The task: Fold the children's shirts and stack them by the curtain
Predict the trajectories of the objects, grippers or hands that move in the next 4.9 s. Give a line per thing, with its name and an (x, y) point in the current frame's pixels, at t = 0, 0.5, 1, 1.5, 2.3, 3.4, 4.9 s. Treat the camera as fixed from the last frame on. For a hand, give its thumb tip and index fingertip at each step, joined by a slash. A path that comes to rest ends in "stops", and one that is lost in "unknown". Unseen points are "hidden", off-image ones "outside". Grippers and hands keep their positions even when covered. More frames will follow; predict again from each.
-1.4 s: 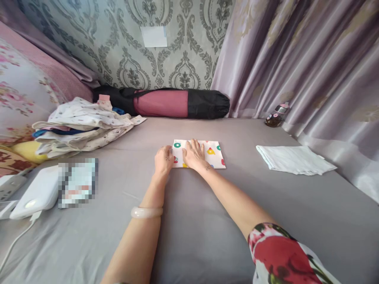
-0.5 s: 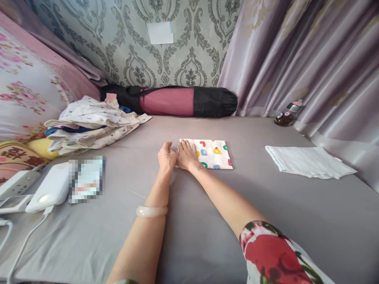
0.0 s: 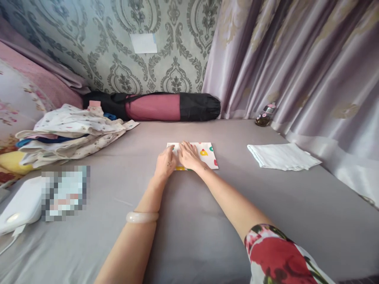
folded white shirt with colorful letters: (192, 156) (192, 156) (190, 157) (191, 157) (202, 156) (192, 147) (188, 162)
left hand: (172, 155)/(175, 147) (183, 152)/(183, 149) (179, 148)/(178, 145) (179, 147)/(181, 145) (182, 143)/(179, 141) (169, 145)/(176, 141) (187, 157)/(186, 149)
right hand: (178, 151)/(178, 145) (200, 150)/(198, 144) (202, 149)/(201, 144) (203, 149)/(202, 142) (216, 144)/(209, 140) (213, 149)/(203, 148) (191, 159)/(187, 148)

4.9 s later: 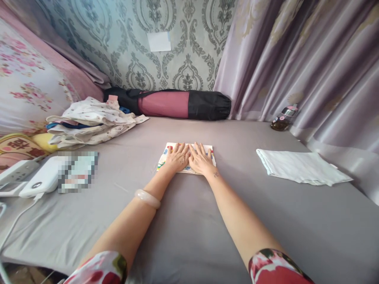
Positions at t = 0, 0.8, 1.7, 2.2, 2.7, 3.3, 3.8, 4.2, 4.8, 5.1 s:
left hand: (188, 154)/(189, 146) (186, 153)/(187, 147) (187, 154)/(184, 148) (179, 152)/(176, 146) (166, 146)/(168, 141) (156, 145)/(158, 140) (157, 146)/(157, 138) stops
right hand: (192, 156)/(190, 146) (188, 154)/(187, 146) (192, 153)/(194, 146) (198, 152)/(205, 146) (189, 151)/(194, 144) (180, 151)/(185, 143) (177, 151)/(182, 144) (167, 151)/(173, 144) (160, 154)/(165, 146) (160, 152)/(164, 146)

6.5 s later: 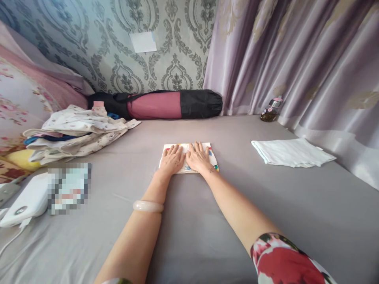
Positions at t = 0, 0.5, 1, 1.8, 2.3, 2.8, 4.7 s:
folded white shirt with colorful letters: (188, 158) (188, 158) (187, 159) (189, 161) (195, 164) (252, 157) (327, 145)
left hand: (185, 154)/(183, 149) (181, 153)/(177, 146) (179, 153)/(176, 147) (166, 158)/(160, 156) unknown
right hand: (189, 151)/(190, 144) (191, 149)/(196, 142) (193, 149)/(199, 143) (208, 155)/(209, 153) (209, 153)/(216, 152) (255, 146)/(264, 144) unknown

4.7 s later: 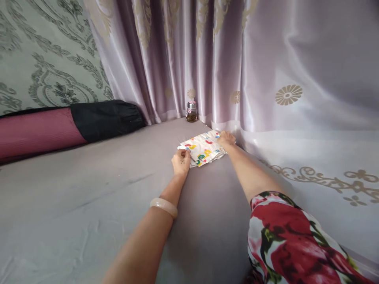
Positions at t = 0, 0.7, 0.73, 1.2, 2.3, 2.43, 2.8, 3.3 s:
folded white shirt with colorful letters: (203, 147) (204, 145) (204, 145) (201, 149) (163, 177) stops
left hand: (188, 150)/(189, 152) (203, 158)/(198, 150) (203, 157)/(198, 150) (190, 148)/(189, 144) (109, 186)/(107, 176) (94, 189)/(92, 181) (73, 190)/(80, 185) unknown

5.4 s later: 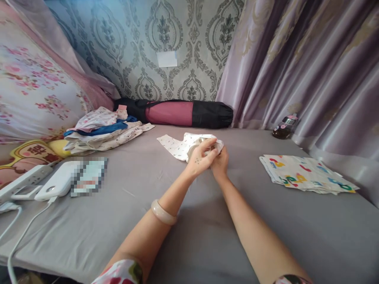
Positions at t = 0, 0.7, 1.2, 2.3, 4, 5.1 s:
white long-sleeved baby shirt with tiny prints: (187, 147) (208, 146) (203, 160) (203, 163) (198, 139) (198, 164)
left hand: (217, 150)/(220, 141) (199, 167)/(196, 152) (173, 143)/(174, 142) (180, 149)/(180, 146) (167, 102)/(164, 103) (139, 110)/(145, 109)
right hand: (211, 146)/(212, 144) (227, 138)/(228, 139) unknown

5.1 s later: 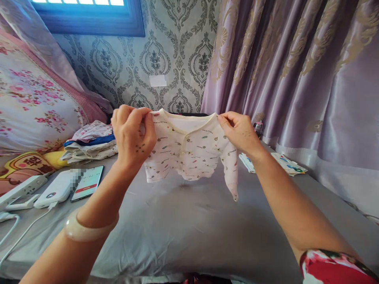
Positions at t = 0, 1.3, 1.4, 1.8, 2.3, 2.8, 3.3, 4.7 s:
white long-sleeved baby shirt with tiny prints: (188, 148) (183, 180) (182, 178) (184, 175) (186, 173) (185, 173) (182, 173) (182, 173)
left hand: (151, 116)/(153, 116) (172, 150)/(170, 153) (172, 149)/(170, 151) (176, 156)/(177, 153) (187, 177)/(191, 174) (193, 175)/(194, 174) (213, 195)/(210, 198) (169, 164)/(170, 167)
right hand: (217, 115)/(215, 123) (198, 153)/(199, 156) (198, 152)/(199, 155) (205, 152)/(207, 158) (224, 172)/(225, 173) (233, 159)/(232, 161) (210, 172)/(205, 174) (192, 181)/(193, 173)

